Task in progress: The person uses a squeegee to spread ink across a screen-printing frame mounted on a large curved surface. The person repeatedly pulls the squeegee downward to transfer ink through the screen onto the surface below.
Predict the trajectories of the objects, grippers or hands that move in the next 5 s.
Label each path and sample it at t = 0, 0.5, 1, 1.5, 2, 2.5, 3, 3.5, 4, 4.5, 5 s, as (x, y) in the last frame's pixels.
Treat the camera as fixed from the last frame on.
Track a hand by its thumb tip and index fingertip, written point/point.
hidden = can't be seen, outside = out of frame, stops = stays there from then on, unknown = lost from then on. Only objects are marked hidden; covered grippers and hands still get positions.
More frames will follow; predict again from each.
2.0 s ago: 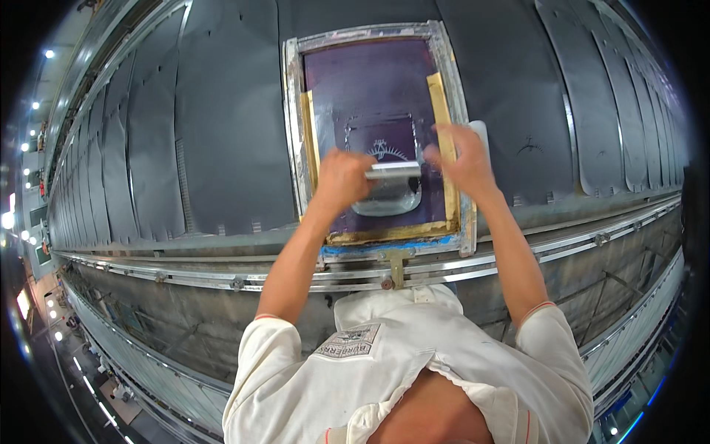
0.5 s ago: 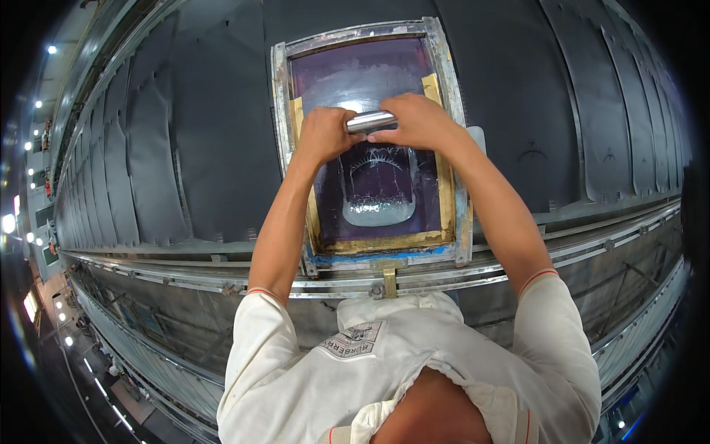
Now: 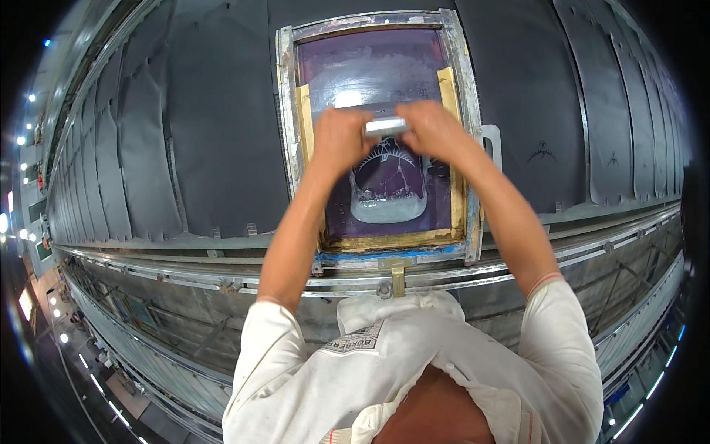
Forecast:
screen-printing frame with purple mesh: (380, 135) (380, 135) (380, 135) (388, 148) (349, 133) (338, 140) (426, 159) (420, 150) (409, 136) stops
metal-handled squeegee: (384, 127) (383, 115) (390, 165) (397, 221) (357, 201) (373, 173) (375, 223) (408, 174) (421, 164) (412, 169) (412, 153)
left hand: (374, 140)/(372, 123) (376, 129)/(371, 115) (373, 175)/(374, 164) (373, 237)/(393, 218) (337, 211)/(351, 197) (369, 165)/(377, 170) (384, 233)/(371, 230) (407, 194)/(396, 184) (403, 167)/(406, 158) (398, 174)/(402, 163) (400, 162)/(401, 150)
right hand: (405, 141)/(400, 125) (401, 124)/(403, 113) (450, 144)/(462, 117) (487, 120)/(489, 120) (449, 111)/(454, 113) (433, 111)/(438, 111) (508, 136)/(507, 133) (504, 132)/(503, 131) (485, 115)/(497, 108) (433, 174)/(434, 164) (430, 162)/(431, 148)

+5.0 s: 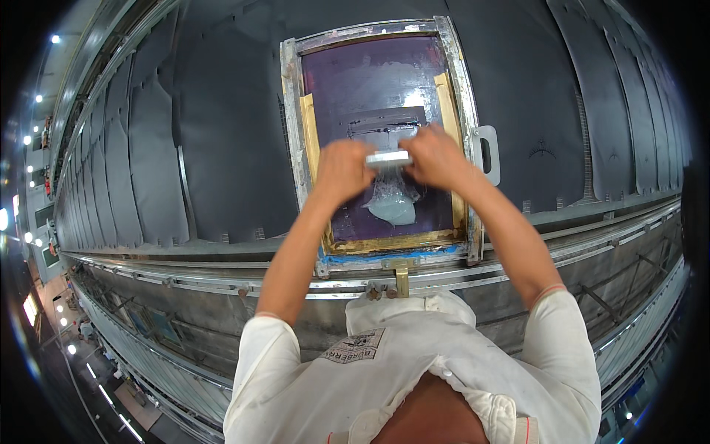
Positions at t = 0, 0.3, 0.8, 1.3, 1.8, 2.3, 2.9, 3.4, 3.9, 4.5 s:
screen-printing frame with purple mesh: (383, 139) (383, 139) (383, 139) (380, 141) (354, 143) (360, 135) stops
metal-handled squeegee: (387, 159) (380, 114) (392, 195) (389, 221) (352, 216) (360, 146) (351, 115) (337, 99) (356, 185) (360, 222)
left hand: (375, 170)/(375, 157) (369, 124)/(368, 112) (372, 198)/(375, 190) (368, 232)/(384, 216) (333, 221)/(338, 209) (342, 159)/(339, 150) (341, 133)/(339, 124) (330, 110)/(326, 104) (343, 189)/(341, 185) (339, 233)/(353, 214)
right hand: (407, 167)/(407, 152) (396, 122)/(400, 110) (457, 131)/(471, 113) (488, 113)/(488, 116) (450, 120)/(450, 126) (387, 130)/(401, 119) (373, 126)/(373, 118) (356, 105)/(358, 96) (364, 191)/(367, 169) (459, 103)/(462, 110)

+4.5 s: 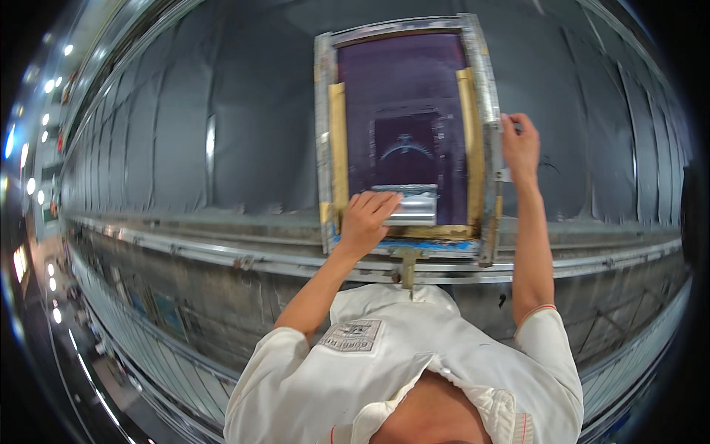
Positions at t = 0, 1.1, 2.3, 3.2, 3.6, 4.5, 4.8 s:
screen-printing frame with purple mesh: (406, 133) (392, 129) (399, 132) (400, 125) (434, 169) (430, 144) (430, 144)
metal-handled squeegee: (405, 205) (392, 166) (406, 123) (406, 123) (432, 260) (448, 169) (445, 155)
left hand: (384, 213)/(400, 197) (368, 176)/(380, 164) (395, 129)/(395, 123) (391, 138)/(394, 126) (412, 267)/(424, 259) (434, 180)/(432, 167) (431, 158)/(435, 152)
right hand: (501, 117)/(503, 123) (483, 122)/(492, 124) (424, 130)/(427, 121) (500, 120)/(506, 122) (546, 174)/(541, 174) (529, 159)/(537, 151) (464, 163)/(467, 153)

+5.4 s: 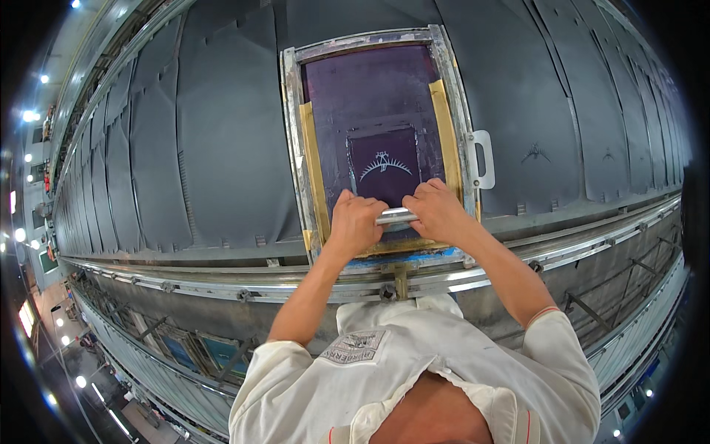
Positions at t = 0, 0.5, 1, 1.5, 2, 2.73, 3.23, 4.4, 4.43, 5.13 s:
screen-printing frame with purple mesh: (378, 147) (378, 147) (383, 143) (388, 164) (376, 156) (374, 128) (374, 128) (372, 138) (376, 142) (356, 131)
metal-handled squeegee: (394, 218) (384, 158) (388, 125) (394, 239) (384, 222) (387, 187) (386, 175) (385, 181) (388, 208) (368, 191)
left hand: (380, 217)/(382, 211) (375, 168)/(374, 165) (375, 136)/(380, 124) (372, 249)/(384, 232) (370, 228)/(375, 216) (369, 184)/(376, 176) (373, 175)/(372, 165) (364, 196)/(378, 177) (366, 208)/(379, 190) (348, 206)/(354, 189)
right hand: (413, 223)/(409, 209) (401, 167)/(404, 156) (484, 123)/(487, 129) (482, 141)/(483, 147) (463, 132)/(467, 136) (406, 184)/(403, 174) (406, 172)/(402, 163) (466, 111)/(470, 116) (465, 113)/(468, 119) (447, 120)/(451, 118)

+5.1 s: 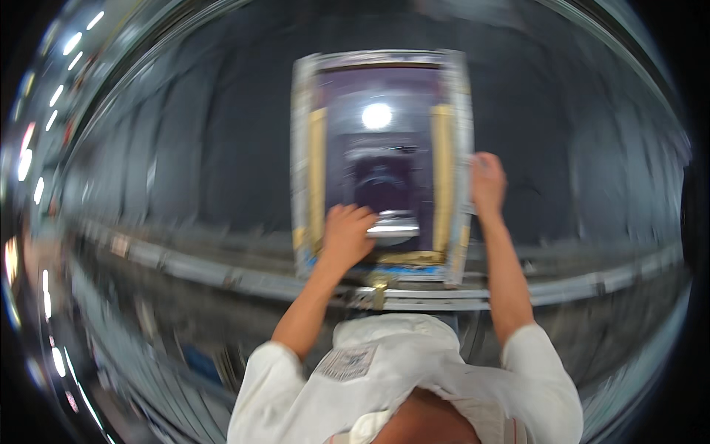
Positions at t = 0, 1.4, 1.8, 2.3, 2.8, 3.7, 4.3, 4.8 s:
screen-printing frame with purple mesh: (380, 162) (431, 139) (363, 179) (338, 155) (346, 153) (303, 163) (292, 164) (292, 164)
metal-handled squeegee: (388, 225) (409, 214) (386, 227) (307, 217) (309, 208) (317, 209) hidden hidden
left hand: (367, 239)/(375, 222) (402, 210)/(403, 198) (379, 237)/(380, 216) (306, 223)/(307, 216) (306, 216)/(308, 209) (313, 219)/(316, 212) (302, 212)/(308, 201) (301, 212)/(306, 201)
right hand: (471, 158)/(474, 155) (477, 145)/(477, 141) (459, 155)/(458, 151) (436, 146)/(440, 148) (428, 143)/(433, 147) (286, 145)/(292, 135) (243, 197)/(239, 180) (246, 201)/(239, 186)

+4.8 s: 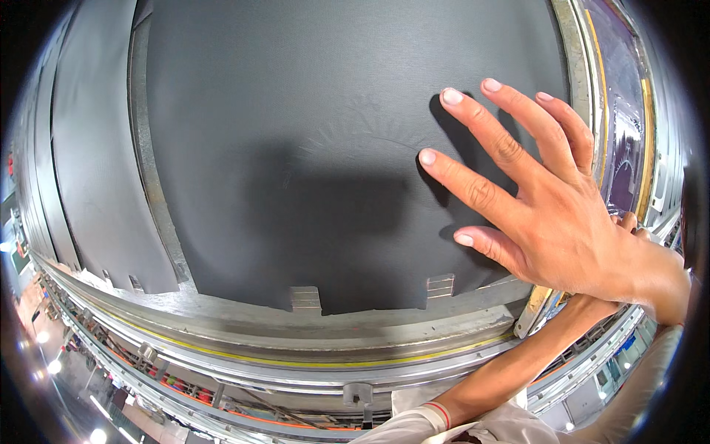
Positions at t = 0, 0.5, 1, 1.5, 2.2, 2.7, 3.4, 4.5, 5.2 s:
screen-printing frame with purple mesh: (616, 139) (611, 130) (610, 122) (644, 173) (675, 219) (684, 228) (679, 232) hidden hidden
metal-handled squeegee: hidden hidden hidden (650, 293) hidden (670, 298) hidden hidden hidden
left hand: (630, 273)/(639, 248) (631, 270)/(639, 245) (637, 266)/(643, 240) (640, 301)/(649, 283) unknown

